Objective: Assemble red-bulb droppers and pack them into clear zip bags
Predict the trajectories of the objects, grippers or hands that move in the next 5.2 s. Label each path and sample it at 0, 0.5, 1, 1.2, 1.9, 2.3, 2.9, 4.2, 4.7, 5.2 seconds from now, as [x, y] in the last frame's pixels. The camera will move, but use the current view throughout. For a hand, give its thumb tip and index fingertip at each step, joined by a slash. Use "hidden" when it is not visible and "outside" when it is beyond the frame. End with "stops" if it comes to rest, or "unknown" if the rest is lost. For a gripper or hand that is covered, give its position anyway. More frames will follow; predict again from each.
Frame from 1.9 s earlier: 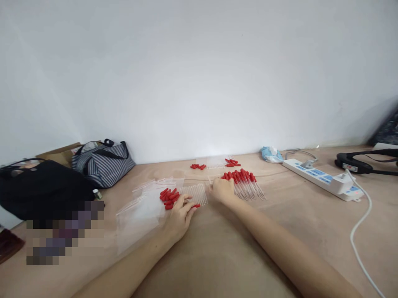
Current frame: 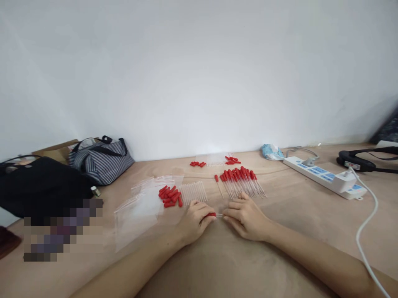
red rubber bulb: [211, 214] [220, 176] hidden hidden hidden hidden hidden hidden hidden hidden
clear glass dropper tube: [220, 215] [225, 186] hidden hidden hidden hidden hidden hidden hidden hidden
red rubber bulb: hidden hidden hidden [177, 192] [200, 196] [216, 216] [211, 209] [212, 216] [221, 174] hidden
clear glass dropper tube: hidden hidden hidden hidden [216, 175] [230, 198] [222, 210] [221, 217] [225, 183] hidden
left hand: [214, 216]/[217, 221] [177, 191]/[180, 188] [180, 194]/[175, 200] [179, 193]/[173, 200] [196, 198]/[194, 201] [214, 218]/[219, 219] [211, 211]/[216, 213] [215, 217]/[218, 217] [205, 214]/[203, 218] [192, 201]/[187, 203]
right hand: [226, 218]/[224, 221] [226, 185]/[225, 184] [214, 183]/[215, 187] [205, 188]/[208, 190] [217, 179]/[218, 182] [236, 203]/[230, 203] [231, 214]/[225, 214] [226, 221]/[226, 222] [227, 182]/[225, 180] [217, 183]/[216, 185]

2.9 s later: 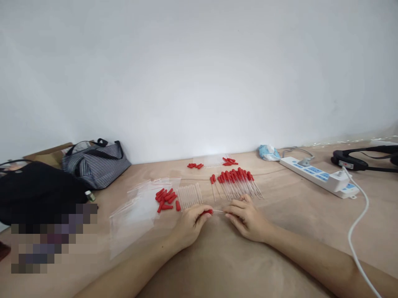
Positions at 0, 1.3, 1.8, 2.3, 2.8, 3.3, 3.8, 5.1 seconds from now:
red rubber bulb: [208, 212] [210, 218] [218, 176] hidden hidden hidden hidden hidden
clear glass dropper tube: [220, 212] [218, 219] [222, 185] hidden hidden hidden hidden hidden
red rubber bulb: hidden hidden hidden hidden hidden [205, 211] [208, 210] [211, 223]
clear glass dropper tube: hidden hidden hidden hidden hidden [218, 184] [220, 209] [219, 222]
left hand: [209, 214]/[214, 215] [212, 220]/[216, 220] [202, 216]/[201, 221] [189, 204]/[184, 206] [177, 209]/[178, 204] [200, 213]/[206, 212] [210, 211]/[213, 215] [213, 224]/[215, 230]
right hand: [229, 216]/[222, 216] [224, 223]/[224, 225] [224, 184]/[223, 181] [214, 185]/[214, 187] [198, 192]/[200, 190] [218, 186]/[216, 185] [230, 212]/[223, 213] [225, 223]/[225, 230]

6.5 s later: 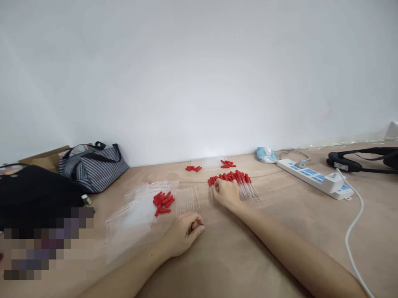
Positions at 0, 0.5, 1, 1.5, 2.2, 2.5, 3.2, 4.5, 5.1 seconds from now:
red rubber bulb: hidden hidden [165, 204] [204, 214] [204, 213] [203, 213] [204, 225] [235, 179] hidden
clear glass dropper tube: hidden hidden [193, 192] [226, 195] [216, 210] [214, 214] [214, 223] hidden hidden
pile of red rubber bulbs: [164, 202] [164, 202] [164, 202] [164, 202] [164, 202] [164, 202] [164, 202] [164, 202] [171, 197]
left hand: [202, 227]/[201, 230] [177, 203]/[173, 207] [170, 208]/[168, 211] [205, 217]/[209, 217] [208, 216]/[210, 215] [206, 216]/[209, 219] [209, 226]/[210, 232] [205, 225]/[208, 225] [179, 194]/[179, 196]

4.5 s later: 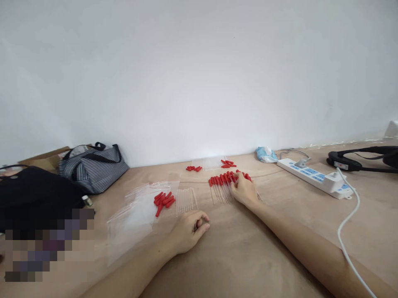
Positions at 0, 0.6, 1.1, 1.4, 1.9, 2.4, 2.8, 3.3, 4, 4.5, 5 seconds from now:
pile of red rubber bulbs: [164, 201] [171, 198] [175, 199] [189, 194] [190, 194] [191, 194] [196, 192] [197, 187] [188, 195] stops
bunch of clear glass tubes: [186, 200] [186, 201] [197, 200] [204, 199] [208, 200] [205, 200] stops
red rubber bulb: hidden hidden hidden hidden hidden hidden hidden hidden [169, 230] [182, 189] [201, 214]
clear glass dropper tube: hidden hidden hidden hidden hidden hidden [222, 191] [229, 195] [224, 198] [225, 198] [214, 208]
left hand: [206, 225]/[209, 226] [180, 194]/[180, 196] [182, 198]/[182, 194] [195, 193]/[195, 191] [188, 195]/[189, 191] [191, 210]/[190, 204] [196, 195]/[196, 191] [198, 185]/[198, 184] [172, 226]/[172, 231] [188, 188]/[187, 191] [203, 217]/[207, 215]
right hand: [234, 183]/[234, 177] [197, 198]/[200, 197] unknown

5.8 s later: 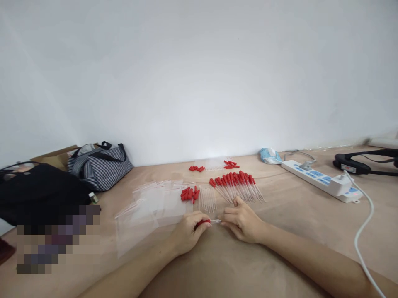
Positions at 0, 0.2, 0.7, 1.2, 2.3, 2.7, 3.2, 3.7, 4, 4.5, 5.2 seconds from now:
red rubber bulb: [205, 222] [205, 224] [205, 224] [235, 173] hidden hidden hidden hidden hidden hidden hidden
clear glass dropper tube: [216, 221] [216, 223] [215, 223] [240, 183] hidden hidden hidden hidden hidden hidden hidden
red rubber bulb: hidden hidden hidden hidden hidden [194, 192] [202, 215] [201, 214] [204, 222] [204, 226] [221, 179]
clear glass dropper tube: hidden hidden hidden hidden hidden [210, 191] [219, 205] [213, 214] [215, 222] [214, 225] [226, 188]
left hand: [208, 222]/[210, 228] [210, 224]/[211, 231] [211, 225]/[213, 230] [192, 208]/[191, 203] [197, 193]/[195, 193] [196, 190]/[198, 191] [202, 217]/[207, 217] [204, 216]/[208, 218] [206, 223]/[209, 229] [209, 226]/[210, 232] [192, 206]/[191, 205]
right hand: [223, 222]/[221, 226] [223, 223]/[219, 227] [220, 225]/[218, 228] [239, 181]/[239, 179] [213, 194]/[217, 196] [213, 192]/[217, 196] [226, 211]/[220, 209] [221, 219]/[216, 219] [222, 223]/[219, 227] [220, 225]/[216, 229] [227, 185]/[226, 183]

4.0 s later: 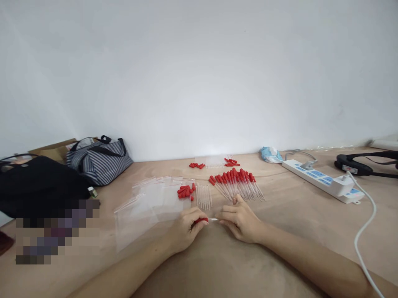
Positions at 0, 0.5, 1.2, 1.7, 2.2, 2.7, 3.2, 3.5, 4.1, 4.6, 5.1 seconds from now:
red rubber bulb: [203, 219] [203, 223] [221, 176] [220, 177] hidden hidden hidden hidden hidden hidden hidden
clear glass dropper tube: [214, 219] [213, 222] [226, 185] [223, 186] hidden hidden hidden hidden hidden hidden hidden
red rubber bulb: [192, 199] [192, 199] [192, 199] [192, 199] [191, 197] [190, 196] [207, 216] [208, 214] [206, 209] [207, 221] [208, 221]
clear glass dropper tube: hidden hidden hidden hidden [208, 190] [218, 196] [224, 201] [221, 204] [217, 209] [218, 220] [217, 219]
left hand: [206, 220]/[208, 226] [208, 223]/[209, 229] [191, 203]/[190, 201] [190, 201]/[195, 198] [190, 199]/[195, 197] [190, 198]/[192, 198] [202, 221]/[208, 219] [210, 215]/[212, 216] [208, 211]/[211, 213] [212, 222]/[213, 227] [213, 222]/[214, 227]
right hand: [222, 220]/[218, 224] [219, 222]/[215, 226] [227, 183]/[226, 180] [221, 183]/[220, 185] [209, 191]/[213, 194] [221, 199]/[224, 202] [231, 204]/[231, 207] [228, 208]/[221, 206] [225, 215]/[219, 214] [226, 221]/[221, 224] [222, 221]/[219, 224]

